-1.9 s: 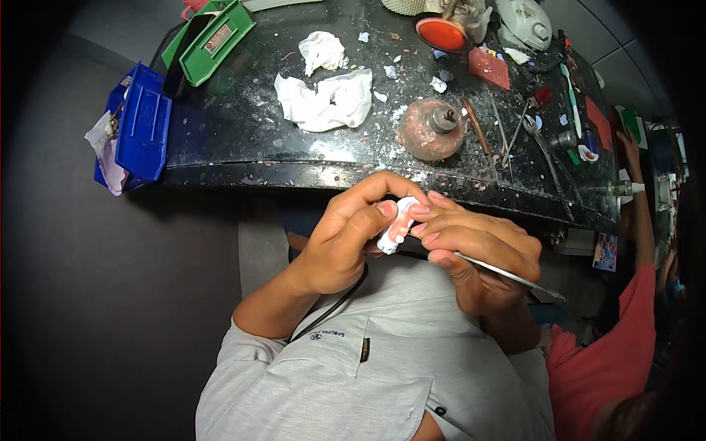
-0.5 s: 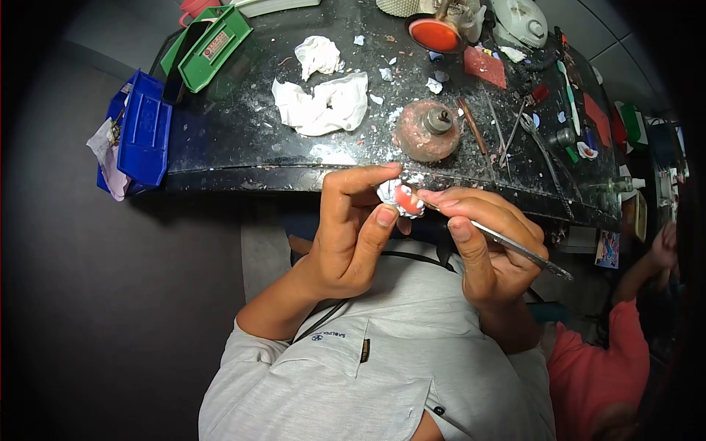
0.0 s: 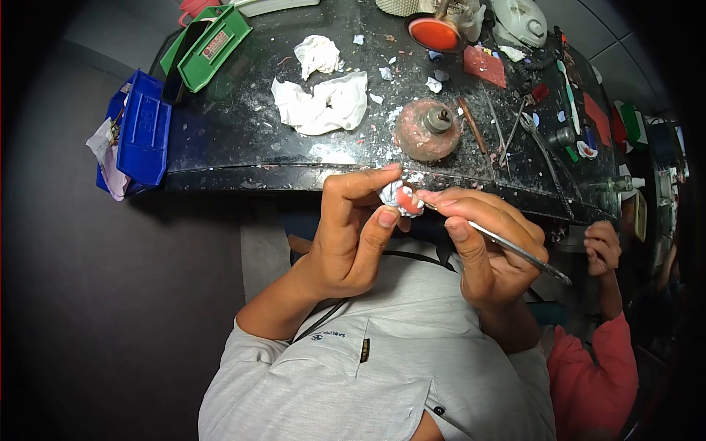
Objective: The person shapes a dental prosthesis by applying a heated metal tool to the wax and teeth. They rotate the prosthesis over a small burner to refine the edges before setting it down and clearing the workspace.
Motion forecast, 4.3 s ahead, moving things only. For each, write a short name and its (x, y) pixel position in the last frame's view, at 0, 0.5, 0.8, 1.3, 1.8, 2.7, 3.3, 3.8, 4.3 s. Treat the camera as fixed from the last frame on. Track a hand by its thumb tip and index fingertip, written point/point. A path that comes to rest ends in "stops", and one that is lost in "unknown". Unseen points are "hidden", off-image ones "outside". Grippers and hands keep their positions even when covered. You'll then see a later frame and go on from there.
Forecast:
white dental cast with pink wax and teeth: (404, 198) (403, 199) (401, 199) (399, 197) (399, 197) (401, 220) stops
flat-bladed metal wax knife: (499, 240) (499, 239) (499, 240) (499, 221) (498, 219) (495, 256) (495, 257) (498, 253) (502, 245)
left hand: (393, 216)/(393, 166) (390, 214)/(392, 167) (391, 213)/(392, 164) (384, 203)/(394, 161) (382, 202)/(392, 160) (389, 197)/(421, 189) stops
right hand: (451, 217)/(446, 203) (450, 217)/(446, 203) (449, 218)/(445, 204) (453, 211)/(446, 198) (451, 213)/(443, 199) (442, 245)/(435, 228) (437, 243)/(436, 230) (438, 239)/(436, 228) (451, 246)/(442, 228)

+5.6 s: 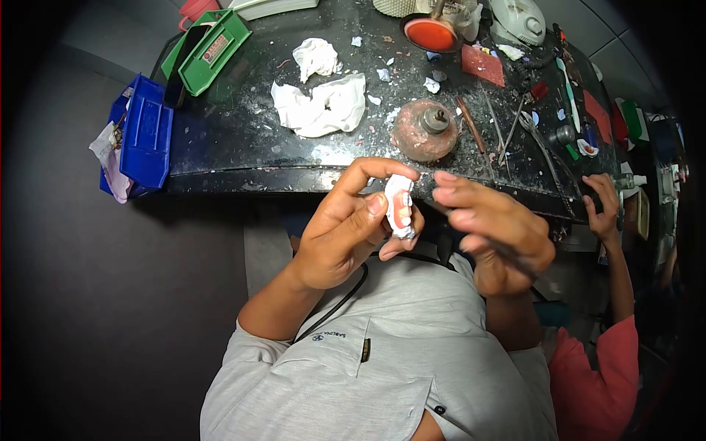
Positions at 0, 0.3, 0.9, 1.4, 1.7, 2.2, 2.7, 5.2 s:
white dental cast with pink wax and teeth: (399, 206) (397, 210) (397, 190) (396, 189) (382, 177) (379, 165) (375, 161) (376, 160)
flat-bladed metal wax knife: (503, 249) (487, 257) (507, 242) (514, 227) (510, 152) (460, 154) stops
slim metal wax spatula: (498, 128) (498, 128) (498, 128) (498, 128) (498, 128) (493, 117) (530, 92) (517, 112)
left hand: (379, 194)/(410, 171) (375, 195)/(408, 172) (380, 183)/(405, 163) (378, 181)/(398, 154) (366, 174)/(388, 147) (362, 171)/(368, 136) (356, 169)/(358, 133) (359, 169)/(360, 133)
right hand: (470, 245)/(462, 210) (442, 251)/(434, 228) (482, 217)/(480, 194) (490, 206)/(483, 183) (488, 167)/(484, 180) (500, 123)/(505, 131) (540, 93)/(542, 82) (537, 118)/(539, 101)

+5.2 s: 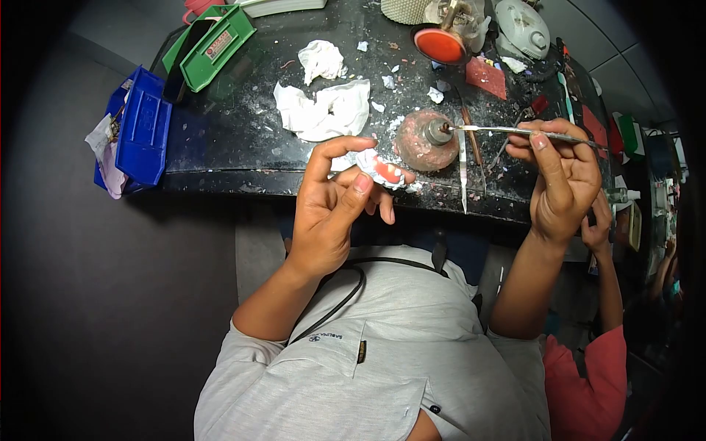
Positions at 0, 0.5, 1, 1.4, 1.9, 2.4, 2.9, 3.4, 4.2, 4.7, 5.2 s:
white dental cast with pink wax and teeth: (382, 170) (380, 169) (379, 169) (380, 170) (382, 174) (383, 177) (389, 184) (390, 185) (391, 184) (390, 185) (391, 228)
slim metal wax spatula: (524, 131) (525, 133) (550, 126) (547, 115) (526, 74) (523, 136) (485, 183) (486, 183) (488, 180) (488, 180) (536, 156)
right hand: (540, 137)/(543, 120) (542, 137)/(543, 120) (562, 130)/(559, 125) (566, 125)/(566, 111) (528, 81)/(534, 70) (543, 146)/(544, 131) (501, 192)/(515, 171) (497, 193)/(514, 172) (498, 191)/(512, 170) (501, 188)/(515, 168) (555, 167)/(558, 153)

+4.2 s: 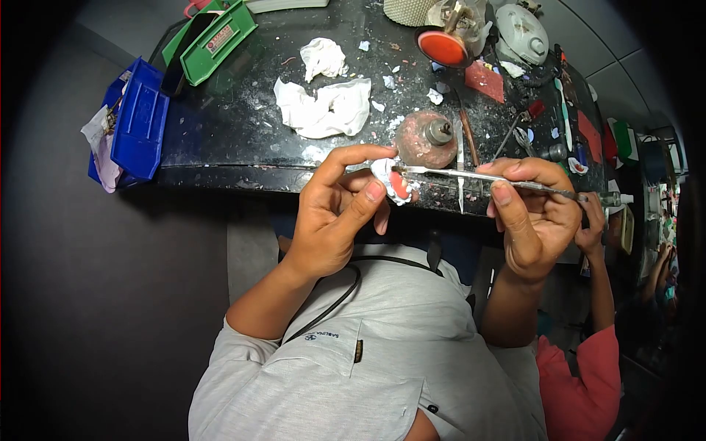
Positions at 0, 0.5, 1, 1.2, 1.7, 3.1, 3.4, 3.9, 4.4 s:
white dental cast with pink wax and teeth: (393, 182) (393, 182) (396, 224) (392, 259) (387, 258) (331, 159) (331, 161) (330, 161) (320, 163)
slim metal wax spatula: (491, 179) (491, 179) (534, 159) (541, 155) (536, 165) (505, 153) stops
round glass spirit burner: (427, 140) (427, 140) (427, 140) (427, 140) (427, 140) (414, 174) (401, 186) (400, 184) (432, 164)
left hand: (380, 185)/(388, 150) (380, 187)/(388, 151) (368, 219)/(401, 179) (361, 257)/(401, 203) (350, 261)/(383, 212) (307, 148)/(308, 126) (305, 151)/(305, 129) (302, 151)/(304, 132) (297, 146)/(312, 132)
right hand: (498, 191)/(512, 170) (501, 187)/(515, 169) (552, 170)/(555, 156) (562, 170)/(557, 154) (543, 155)/(538, 146) (410, 209)/(432, 132) (399, 223)/(415, 142) (397, 224)/(413, 145) (421, 203)/(447, 131)

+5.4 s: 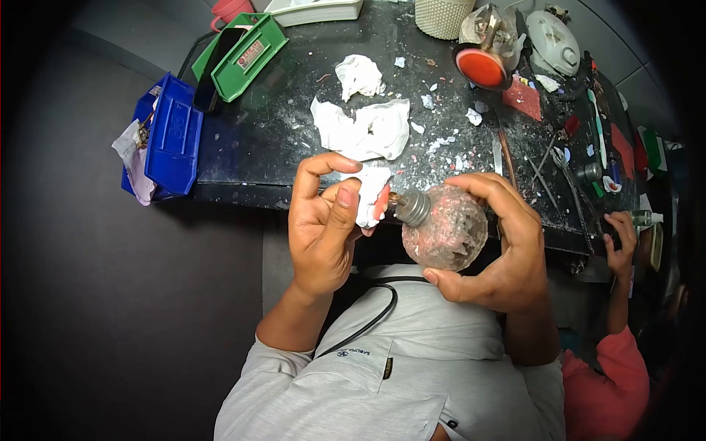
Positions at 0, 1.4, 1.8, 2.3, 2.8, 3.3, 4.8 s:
white dental cast with pink wax and teeth: (373, 198) (369, 204) (371, 202) (374, 231) (372, 220) (381, 192) (368, 157)
round glass spirit burner: (443, 227) (447, 225) (449, 225) (462, 179) (459, 166) (473, 154) (485, 153)
left hand: (344, 189)/(347, 162) (341, 186)/(359, 166) (343, 185)/(361, 167) (338, 212)/(366, 189) (339, 207)/(366, 177) (356, 199)/(394, 154) (366, 172)/(338, 138)
right hand: (436, 268)/(456, 186) (437, 271)/(462, 185) (439, 269)/(464, 185) (456, 210)/(488, 156) (455, 200)/(492, 150) (475, 192)/(510, 149) (463, 190)/(506, 141)

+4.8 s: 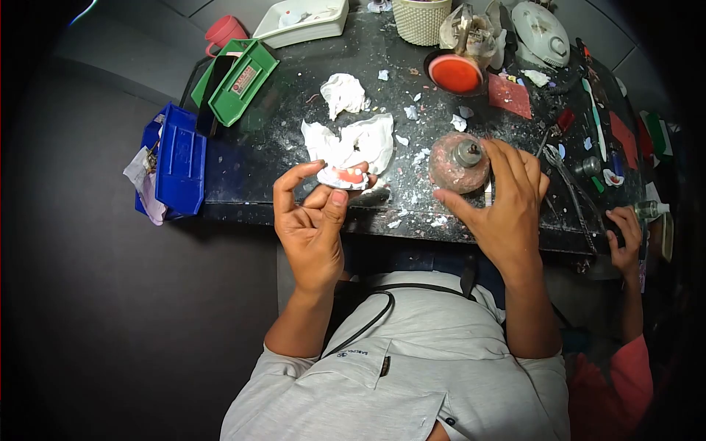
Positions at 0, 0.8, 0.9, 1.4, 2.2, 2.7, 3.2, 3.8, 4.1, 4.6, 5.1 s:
white dental cast with pink wax and teeth: (344, 178) (343, 190) (343, 190) (344, 190) (349, 194) (343, 192) (353, 211) (343, 201) (343, 201) (337, 198) (339, 234)
round glass spirit burner: (459, 162) (419, 224) (420, 220) (419, 224) (422, 231) (431, 214) (455, 186) (416, 239) (416, 238) (424, 229) (476, 194)
left hand: (343, 191)/(316, 161) (343, 204)/(304, 177) (342, 204)/(303, 177) (342, 204)/(303, 178) (348, 211)/(310, 190) (341, 210)/(307, 178) (335, 225)/(326, 178) (339, 220)/(309, 194) (340, 220)/(310, 195) (335, 217)/(305, 189) (317, 247)/(304, 193)
right hand: (447, 199)/(488, 146) (413, 259)/(437, 185) (412, 258)/(438, 183) (411, 260)/(438, 187) (415, 267)/(440, 191) (420, 254)/(446, 183) (441, 215)/(472, 161) (409, 280)/(431, 202) (407, 279)/(432, 201) (416, 268)/(441, 193) (465, 221)/(489, 165)

